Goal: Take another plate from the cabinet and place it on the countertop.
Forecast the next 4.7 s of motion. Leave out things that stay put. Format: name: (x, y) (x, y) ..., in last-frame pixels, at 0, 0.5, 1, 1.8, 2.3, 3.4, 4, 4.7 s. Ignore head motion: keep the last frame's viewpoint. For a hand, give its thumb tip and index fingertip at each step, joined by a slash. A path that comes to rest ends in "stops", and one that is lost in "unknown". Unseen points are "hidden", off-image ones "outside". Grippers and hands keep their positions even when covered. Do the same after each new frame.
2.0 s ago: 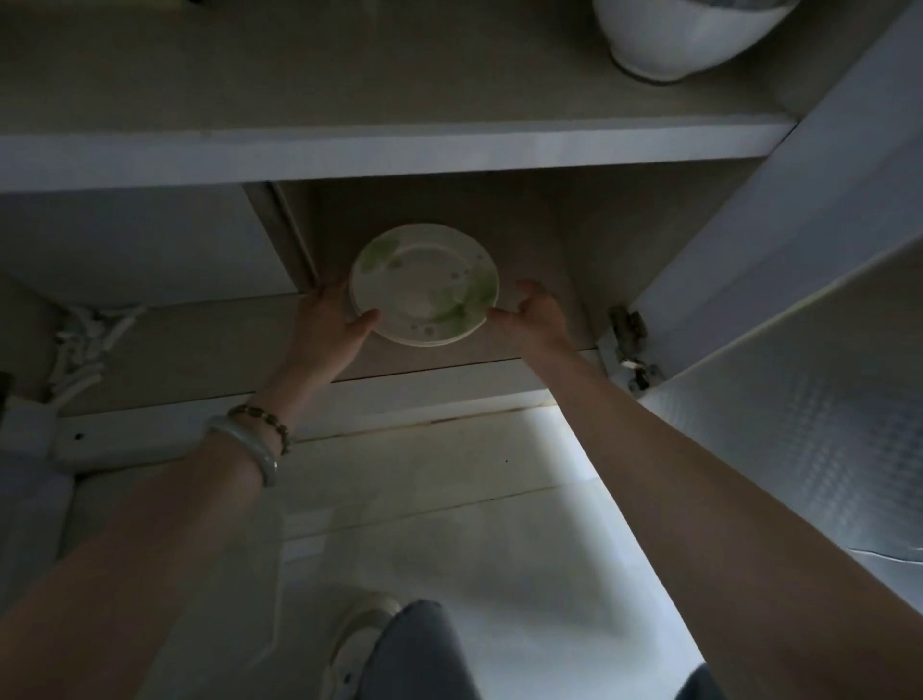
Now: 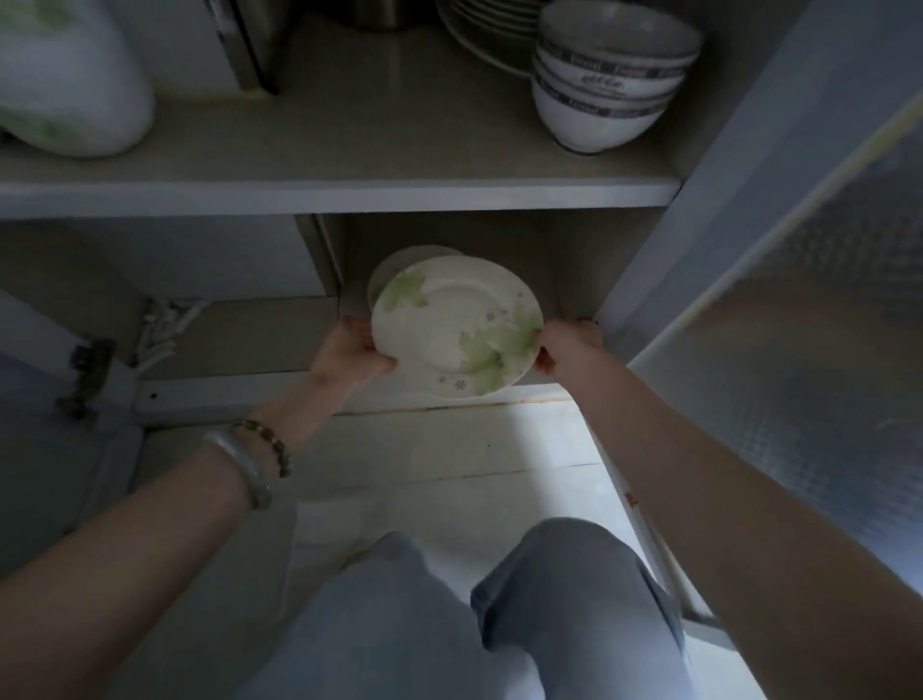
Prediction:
white plate with green leaf pattern: (457, 326) (486, 348) hidden hidden hidden hidden hidden hidden
left hand: (394, 363)/(396, 342) (358, 372)/(404, 337) (199, 256)/outside unknown
right hand: (530, 342)/(540, 335) (592, 411)/(581, 410) unknown

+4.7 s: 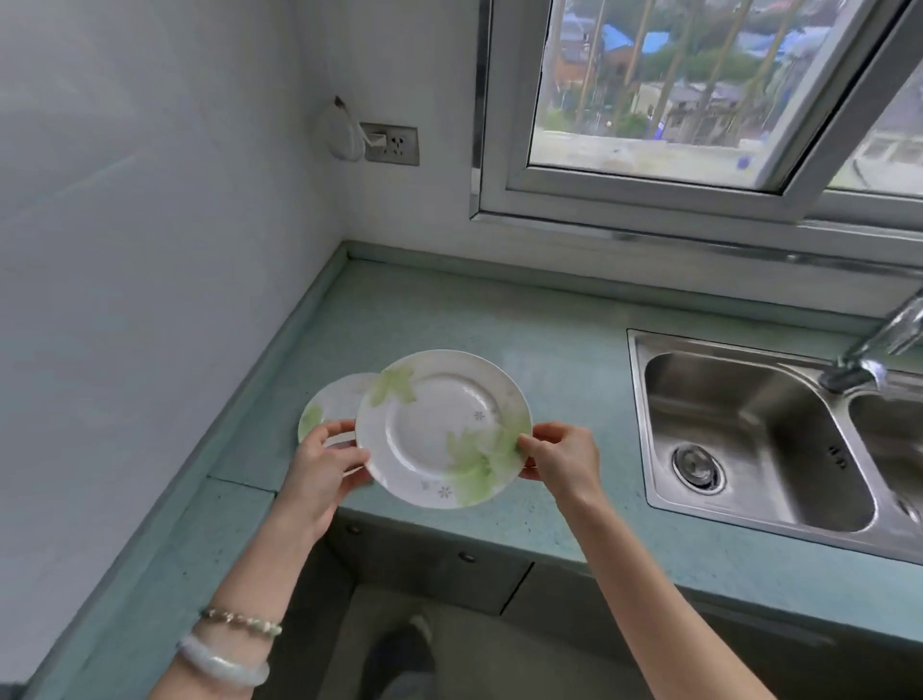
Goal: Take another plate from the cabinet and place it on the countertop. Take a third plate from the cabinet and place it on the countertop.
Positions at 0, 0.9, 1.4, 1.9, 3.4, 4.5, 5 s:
white plate with green leaf pattern: (444, 429) (390, 325) (391, 335) (392, 337) hidden hidden hidden
left hand: (368, 451)/(361, 425) (343, 343)/(341, 328) (343, 350)/(344, 336) (347, 347)/(347, 335) outside unknown
right hand: (522, 444)/(516, 445) (433, 337)/(430, 335) (431, 349)/(427, 344) (430, 349)/(443, 345) unknown

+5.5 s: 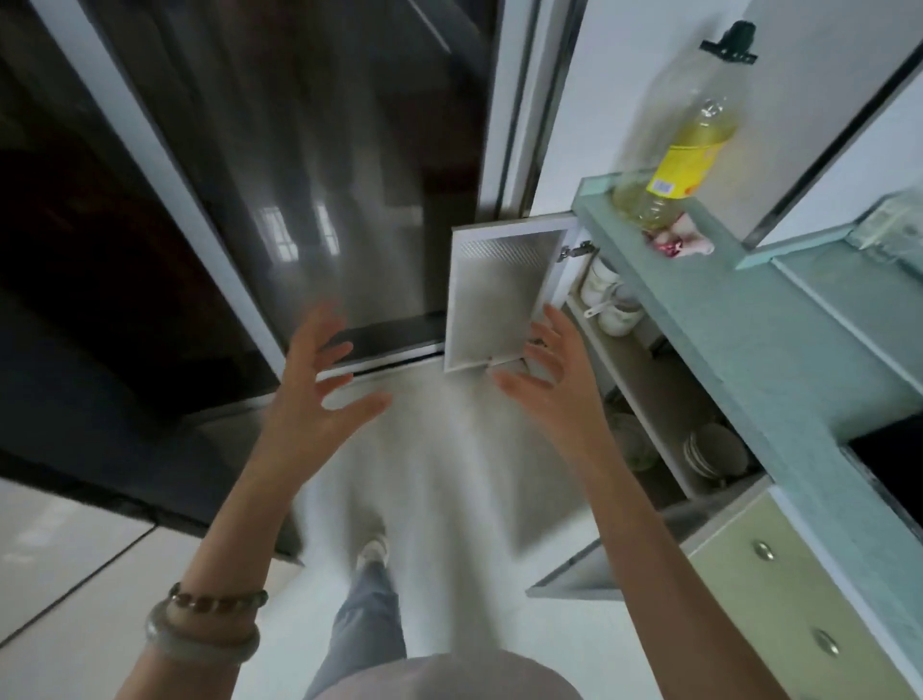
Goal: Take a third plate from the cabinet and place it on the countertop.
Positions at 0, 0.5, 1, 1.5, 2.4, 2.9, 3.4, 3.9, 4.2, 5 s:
left hand: (394, 399)/(335, 299) (447, 276)/(450, 194) (562, 260)/(585, 201) (620, 263)/(650, 224) (607, 359)/(639, 343) (589, 409)/(606, 397) (604, 423)/(613, 413) (614, 423)/(615, 419) (610, 422)/(611, 422) (607, 430)/(614, 421)
right hand: (491, 376)/(539, 306) (524, 305)/(597, 277) (618, 295)/(689, 293) (662, 302)/(725, 311) (640, 378)/(680, 399) (609, 431)/(636, 449) (616, 455)/(632, 469) (626, 467)/(632, 474) stops

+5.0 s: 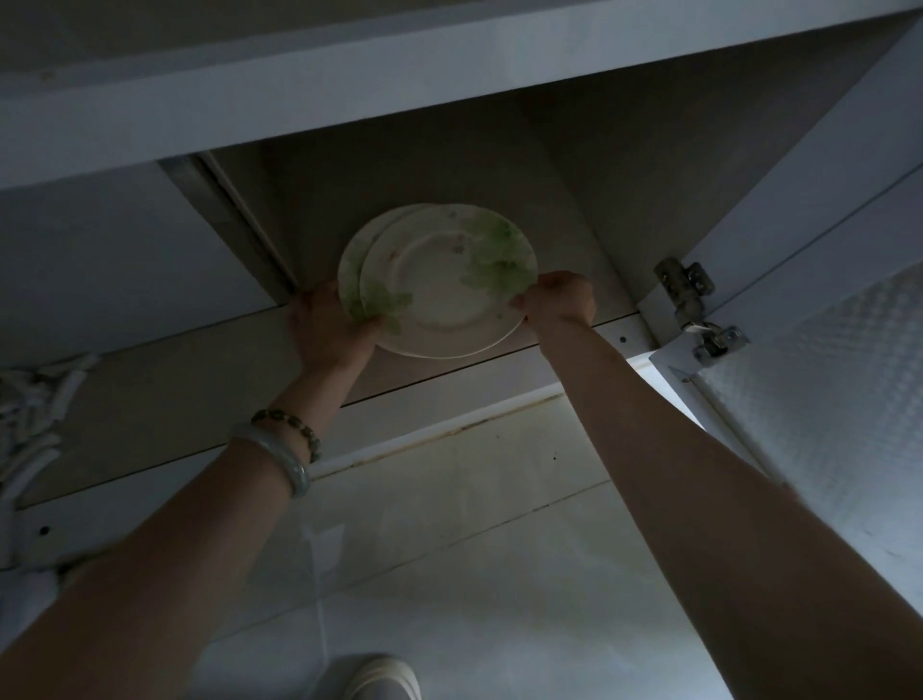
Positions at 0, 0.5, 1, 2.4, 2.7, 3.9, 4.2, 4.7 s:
white plate with green leaf pattern: (448, 280) (477, 294) (646, 345) hidden hidden hidden hidden hidden
left hand: (383, 319)/(355, 294) (385, 309)/(379, 291) (430, 375)/(438, 353) unknown
right hand: (519, 299)/(519, 292) (569, 321)/(576, 295) (817, 394)/(861, 336) unknown

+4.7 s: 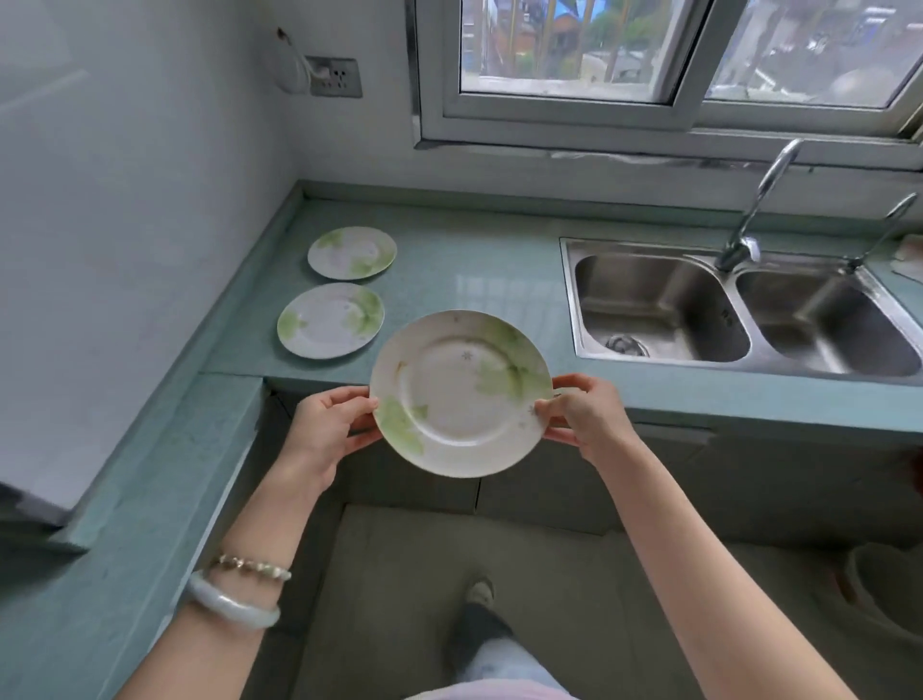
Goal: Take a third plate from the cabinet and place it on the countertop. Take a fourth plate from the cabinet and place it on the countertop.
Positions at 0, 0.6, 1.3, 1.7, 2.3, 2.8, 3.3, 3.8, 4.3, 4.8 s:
white plate with green leaf pattern: (460, 394) (473, 270) (460, 277) (461, 278) (462, 274) (462, 274) hidden hidden hidden hidden
left hand: (374, 401)/(382, 393) (419, 263)/(416, 263) (418, 272)/(416, 270) (419, 273)/(415, 273) (491, 218)/(473, 174) (675, 283)/(696, 214) outside unknown
right hand: (537, 410)/(537, 387) (520, 271)/(524, 260) (498, 273)/(500, 267) (499, 271)/(502, 267) (529, 226)/(572, 200) (726, 335)/(862, 326) unknown

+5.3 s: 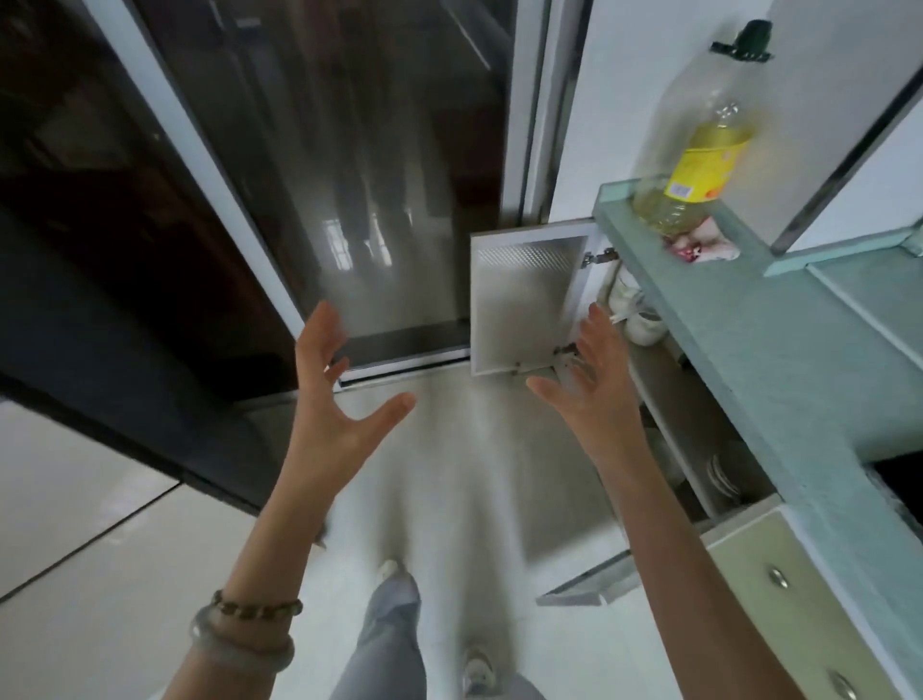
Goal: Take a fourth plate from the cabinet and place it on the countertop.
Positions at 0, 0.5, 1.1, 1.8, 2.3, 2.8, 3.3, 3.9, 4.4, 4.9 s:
left hand: (415, 396)/(335, 304) (453, 245)/(433, 173) (566, 220)/(580, 166) (653, 224)/(687, 195) (659, 260)/(694, 233) (600, 352)/(634, 334) (594, 417)/(625, 407) (621, 438)/(642, 429) (638, 434)/(636, 434) (635, 439)/(636, 437)
right hand: (528, 383)/(583, 308) (537, 272)/(606, 235) (628, 271)/(702, 261) (694, 276)/(765, 282) (692, 291)/(756, 305) (621, 387)/(669, 404) (626, 453)/(655, 463) (639, 483)/(650, 487) (645, 480)/(651, 486) (640, 487)/(644, 486)

